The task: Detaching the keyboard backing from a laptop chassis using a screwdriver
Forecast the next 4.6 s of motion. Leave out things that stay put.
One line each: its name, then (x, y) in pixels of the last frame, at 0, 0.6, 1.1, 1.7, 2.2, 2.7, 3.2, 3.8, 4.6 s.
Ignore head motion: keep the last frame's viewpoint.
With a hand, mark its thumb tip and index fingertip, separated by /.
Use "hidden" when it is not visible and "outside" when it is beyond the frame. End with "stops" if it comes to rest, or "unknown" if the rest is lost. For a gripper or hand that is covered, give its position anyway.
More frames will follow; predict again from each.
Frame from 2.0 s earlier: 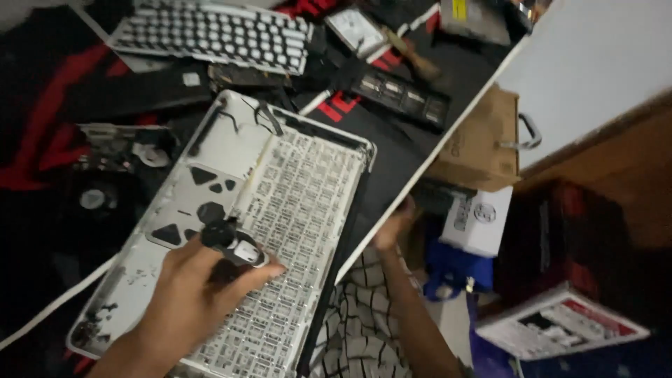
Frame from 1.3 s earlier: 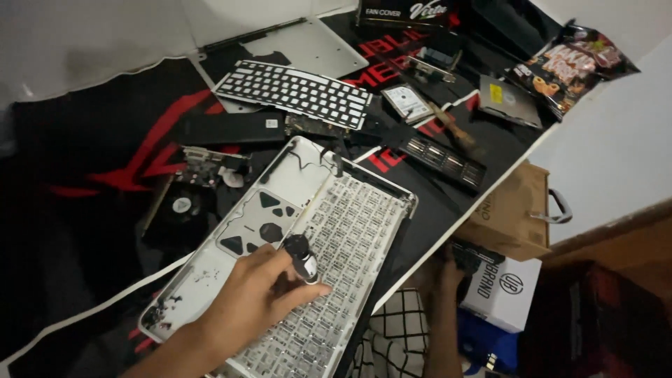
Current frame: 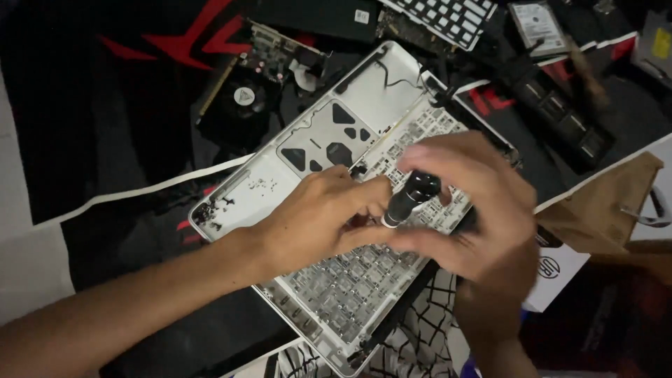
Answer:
black and white screwdriver: (404, 204) (417, 205) (419, 195) (420, 198) (421, 196) (428, 204) (418, 204) (401, 133) (313, 33)
left hand: (400, 242)/(380, 214) (400, 236)/(389, 228) (401, 232)/(394, 224) (398, 233)/(397, 221) (396, 233)/(404, 216) (405, 232)/(402, 212) (408, 236)/(384, 218) (398, 190)/(370, 182) (343, 91)/(311, 110)
right hand: (387, 234)/(426, 164) (415, 226)/(449, 168) (410, 217)/(448, 160) (412, 237)/(445, 169) (421, 213)/(451, 161) (416, 243)/(444, 171) (420, 228)/(442, 169) (466, 171)/(466, 145) (318, 190)/(318, 185)

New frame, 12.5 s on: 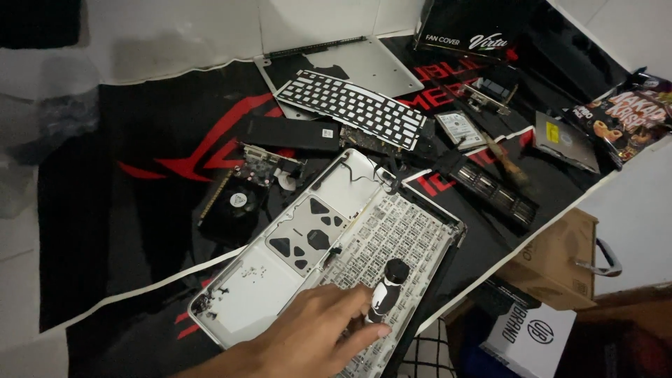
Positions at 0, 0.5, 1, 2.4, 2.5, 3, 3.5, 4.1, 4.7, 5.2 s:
black and white screwdriver: (384, 295) (386, 297) (387, 292) (385, 292) (381, 295) (407, 249) (400, 239) (387, 236) (373, 236) (369, 236)
left hand: (384, 332)/(367, 314) (385, 335)/(368, 316) (386, 331)/(367, 316) (375, 330)/(367, 309) (378, 329)/(369, 307) (330, 265)/(329, 242) (324, 255)/(329, 247) (325, 260)/(324, 247) (316, 255)/(323, 245) (317, 254)/(321, 247)

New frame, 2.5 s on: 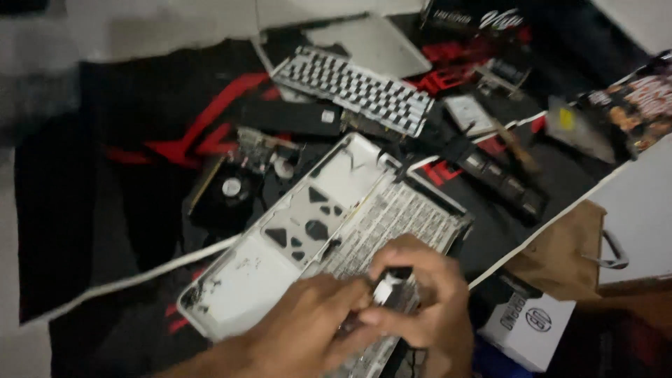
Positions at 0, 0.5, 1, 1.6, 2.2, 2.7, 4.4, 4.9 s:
black and white screwdriver: (385, 292) (414, 243) (408, 232) (393, 228) (379, 229) (375, 229) hidden (354, 233)
left hand: (381, 326)/(372, 303) (331, 258)/(330, 233) (325, 247)/(330, 237) (326, 252)/(325, 238) (316, 245)/(324, 236) (317, 245)/(322, 238) (320, 241)/(325, 236) (317, 257)/(329, 240)
right hand: (366, 303)/(385, 254) (414, 255)/(448, 203) (398, 235)/(422, 210) (386, 232)/(419, 198) (374, 232)/(412, 201) (373, 236)/(407, 203) unknown

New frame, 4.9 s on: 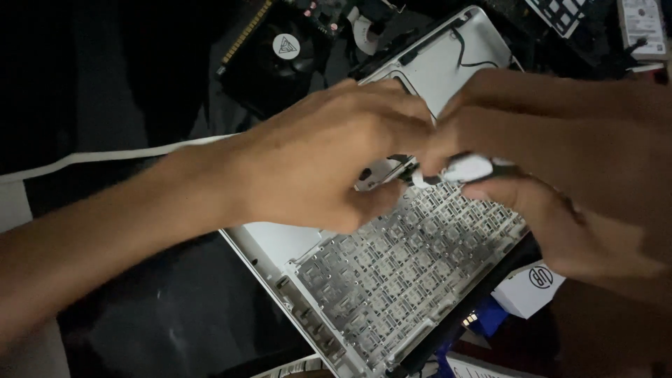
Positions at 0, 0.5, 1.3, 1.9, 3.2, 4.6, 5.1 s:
black and white screwdriver: (468, 169) (463, 161) (453, 169) (454, 174) (469, 162) (464, 173) (464, 123)
left hand: (399, 187)/(422, 167) (428, 194)/(423, 186) (432, 219)/(435, 187) (433, 203)/(420, 179) unknown

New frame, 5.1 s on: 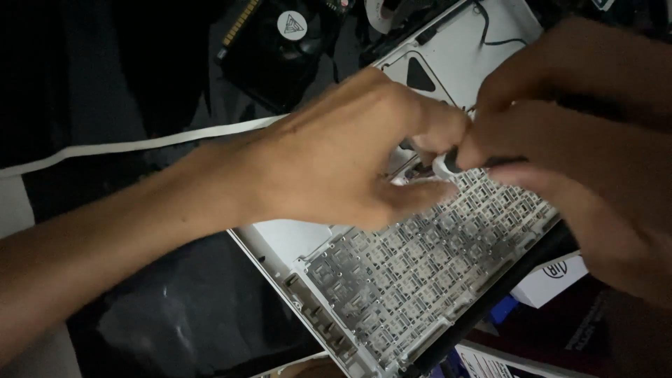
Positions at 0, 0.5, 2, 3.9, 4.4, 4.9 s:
black and white screwdriver: (496, 107) (506, 8) outside hidden hidden hidden

